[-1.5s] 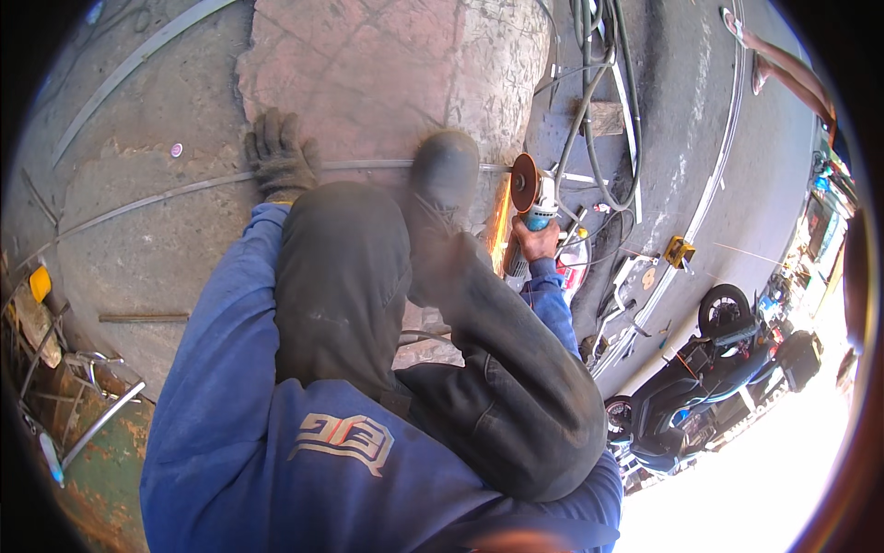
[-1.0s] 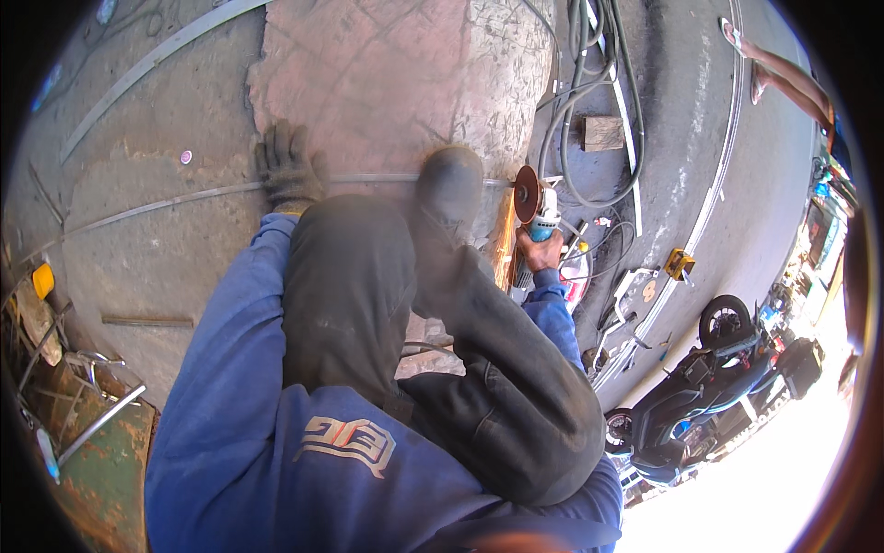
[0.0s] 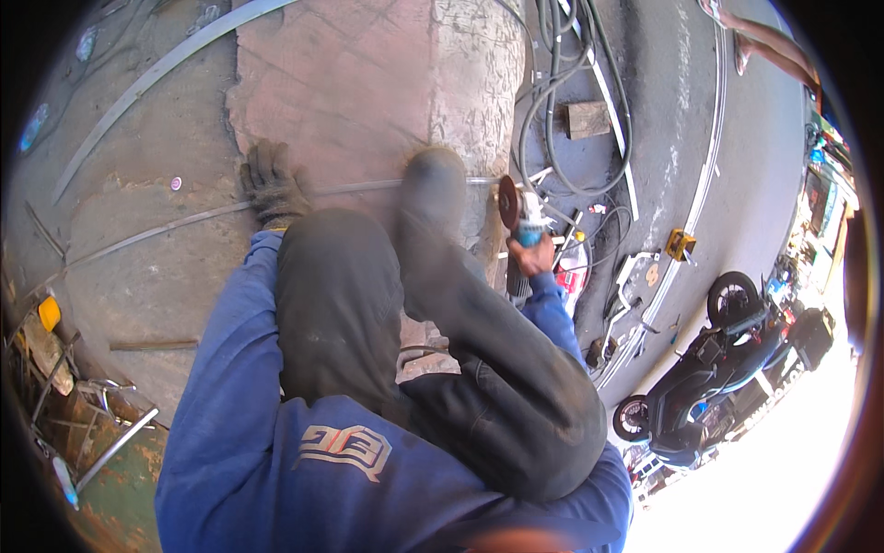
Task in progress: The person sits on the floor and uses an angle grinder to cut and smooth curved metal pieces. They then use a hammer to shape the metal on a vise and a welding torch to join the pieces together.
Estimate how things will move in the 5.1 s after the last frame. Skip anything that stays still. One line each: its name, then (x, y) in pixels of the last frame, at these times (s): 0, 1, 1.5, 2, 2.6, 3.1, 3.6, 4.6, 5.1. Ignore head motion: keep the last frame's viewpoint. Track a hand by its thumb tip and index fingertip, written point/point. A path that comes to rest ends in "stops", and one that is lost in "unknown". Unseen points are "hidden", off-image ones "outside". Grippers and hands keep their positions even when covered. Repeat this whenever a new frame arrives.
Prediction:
teal angle grinder with red disc: (524, 217) (489, 109) (401, 31) (394, 38) (397, 39) (420, 54) (434, 60) stops
short thin metal strip: (541, 176) (541, 176) (517, 184) (500, 193) (541, 188) (552, 198) (71, 157) (169, 460) hidden
left hand: (298, 189)/(281, 168) (468, 190)/(465, 157) (445, 86)/(403, 81) (430, 92)/(375, 78) (436, 94)/(377, 77) (435, 171)/(402, 157) outside/(390, 548) (194, 469)/(198, 463) (121, 491)/(122, 479)
right hand: (511, 239)/(528, 236) (521, 105)/(489, 99) (547, 179)/(548, 169) (535, 190)/(534, 188) (540, 208)/(541, 212) (555, 222)/(560, 221) (560, 471)/(501, 389) unknown

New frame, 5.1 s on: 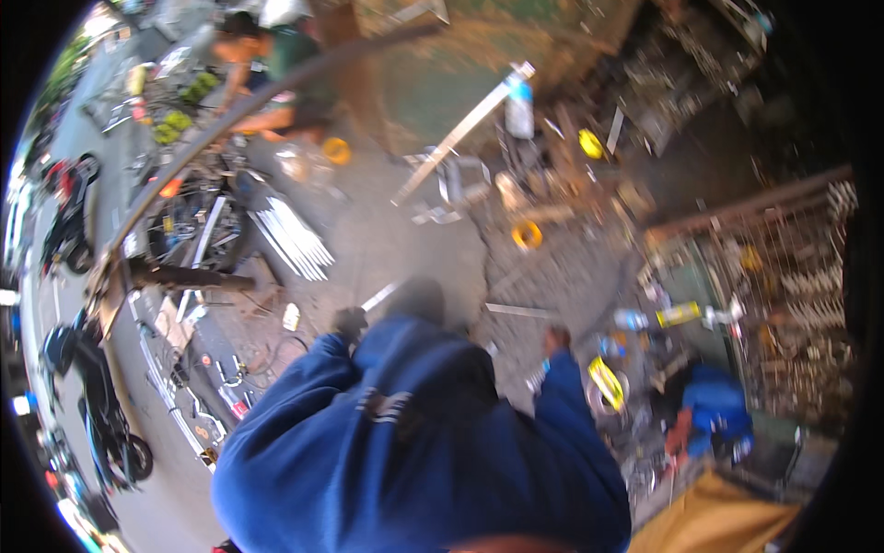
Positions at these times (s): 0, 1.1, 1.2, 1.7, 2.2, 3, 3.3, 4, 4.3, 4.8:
short thin metal strip: hidden (562, 160) (559, 146) (532, 155) (491, 171) (570, 151) (564, 155) (552, 163) (554, 158) (561, 162)
yellow tape measure: (590, 142) (607, 154) (606, 150) (611, 151) (528, 178) (560, 179) stops
steel hammer: hidden hidden hidden (596, 182) (505, 166) (632, 188) (659, 236) (638, 187) (628, 179) (621, 171)
left hand: (362, 315)/(363, 317) (550, 182)/(546, 184) (555, 176)/(551, 178) (575, 182)/(568, 186) (523, 204)/(514, 207) (572, 182)/(567, 182) (555, 163)/(549, 163) (542, 167)/(542, 164) (552, 160)/(543, 160) (555, 164)/(549, 163)
right hand: (543, 332)/(550, 334) (600, 153)/(612, 145) (599, 150)/(611, 142) (603, 156)/(614, 143) (527, 189)/(527, 169) (633, 164)/(626, 169) (654, 237)/(655, 249) (640, 199)/(640, 204) (628, 190)/(625, 197) (621, 184)/(621, 192)

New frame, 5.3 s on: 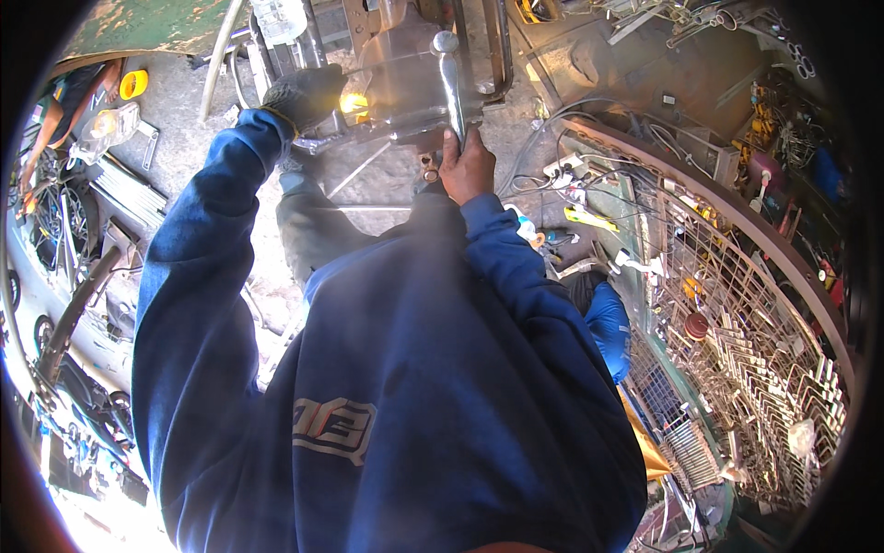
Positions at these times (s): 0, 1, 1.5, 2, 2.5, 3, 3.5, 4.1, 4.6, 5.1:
short thin metal strip: (380, 65) (383, 65) (389, 67) (388, 67) (392, 65) (392, 67) (408, 69) (393, 64) (402, 57) (404, 55)
steel hammer: (453, 94) (566, 122) (627, 172) (685, 186) (720, 215) (733, 210) (605, 62) (457, 100) (701, 231) (700, 257)
left hand: (337, 84)/(335, 80) (336, 87)/(333, 81) (341, 93)/(335, 90) (344, 90)/(332, 90) (343, 89)/(334, 90) (348, 90)/(337, 92) (359, 100)/(356, 97) (357, 80)/(346, 81) stops
right hand: (448, 131)/(458, 137) (493, 136)/(488, 137) (506, 139)/(506, 136) (540, 138)/(528, 135) (575, 142)/(565, 134) (595, 137)/(571, 132) (539, 118)/(539, 123) (449, 148)/(458, 153) (559, 150)/(542, 136) (576, 172)/(550, 154)

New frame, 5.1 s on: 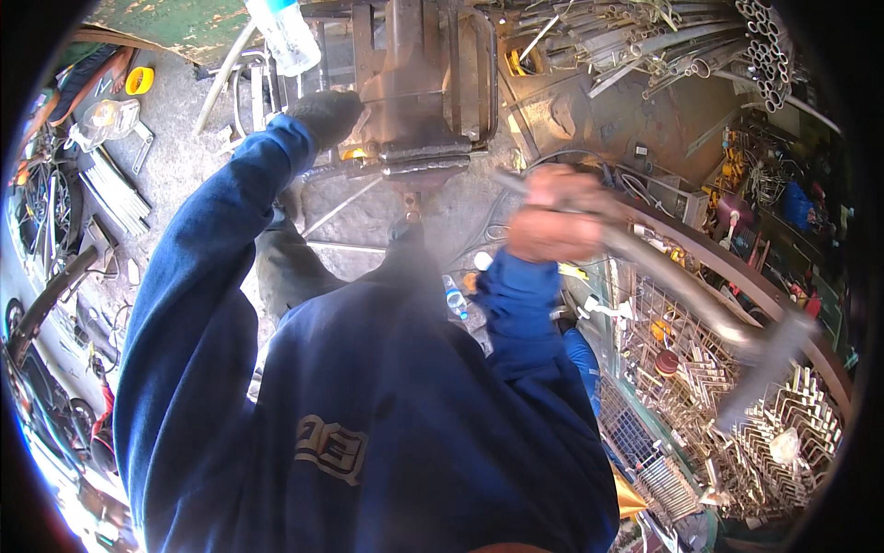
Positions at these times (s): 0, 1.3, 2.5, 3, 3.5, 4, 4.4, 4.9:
short thin metal strip: (403, 95) (404, 96) (413, 112) (398, 99) stops
steel hammer: (670, 276) (475, 119) (545, 98) (503, 165) (661, 207) (706, 233) (616, 113) (594, 108)
right hand: (559, 206)/(534, 192) (457, 168)/(464, 176) (506, 162)/(509, 165) (480, 214)/(481, 215) (513, 184)/(515, 175) (570, 181)/(543, 176) (555, 157)/(541, 166) (546, 160)/(532, 171)

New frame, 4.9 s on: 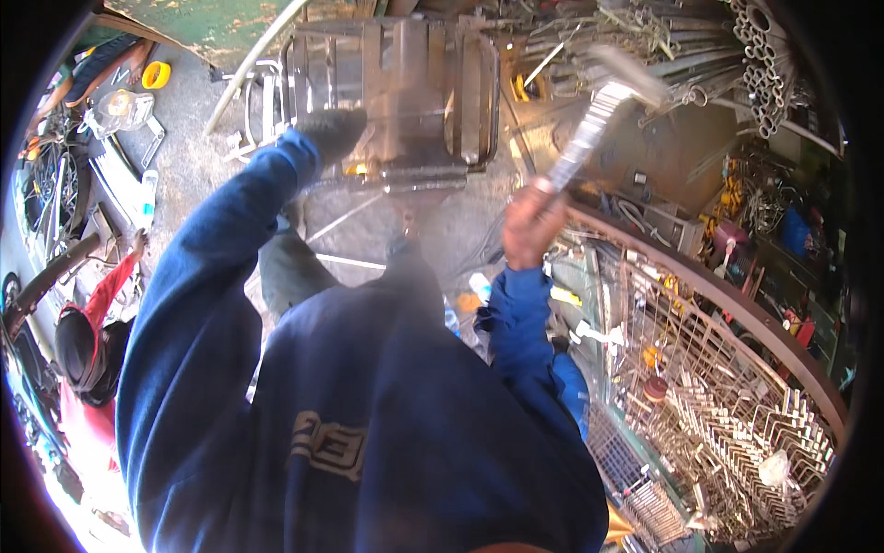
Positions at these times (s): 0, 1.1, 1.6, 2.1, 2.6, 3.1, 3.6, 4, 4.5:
steel hammer: (586, 135) (490, 127) (494, 179) (601, 219) (688, 279) (598, 139) (446, 161) (620, 147) (566, 143)
right hand: (536, 184)/(524, 194) (473, 187)/(479, 195) (468, 225)/(473, 229) (502, 203)/(505, 198) (589, 213)/(560, 194) (534, 181)/(528, 183) (435, 202)/(440, 208) (536, 184)/(515, 188) (518, 185)/(518, 185)

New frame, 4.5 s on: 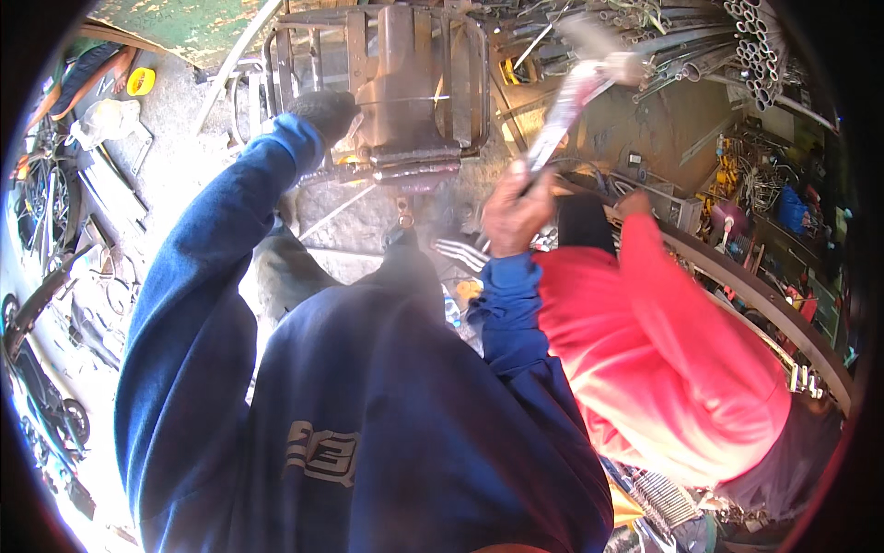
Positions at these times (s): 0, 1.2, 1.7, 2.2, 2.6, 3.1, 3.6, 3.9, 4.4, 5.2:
short thin metal strip: (405, 100) (399, 102) (395, 101) (399, 104) (401, 103) (401, 112) (385, 106) (386, 106) (373, 101) (368, 101)
steel hammer: (562, 118) (455, 152) (446, 134) (447, 134) (629, 195) (506, 165) (471, 169) (439, 148) (424, 143) (482, 123)
left hand: (355, 112)/(345, 111) (342, 119)/(341, 117) (346, 113)/(339, 115) (346, 113)/(336, 121) (344, 114)/(336, 117) (342, 130)/(339, 120) (329, 116)/(323, 117) (325, 107)/(320, 103) stops
right hand: (515, 163)/(515, 163) (449, 199)/(453, 205) (447, 167)/(456, 170) (455, 178)/(458, 181) (514, 187)/(497, 186) (485, 203)/(487, 215) (458, 212)/(459, 222) (429, 194)/(435, 203) (419, 189)/(428, 197) (464, 176)/(469, 181)

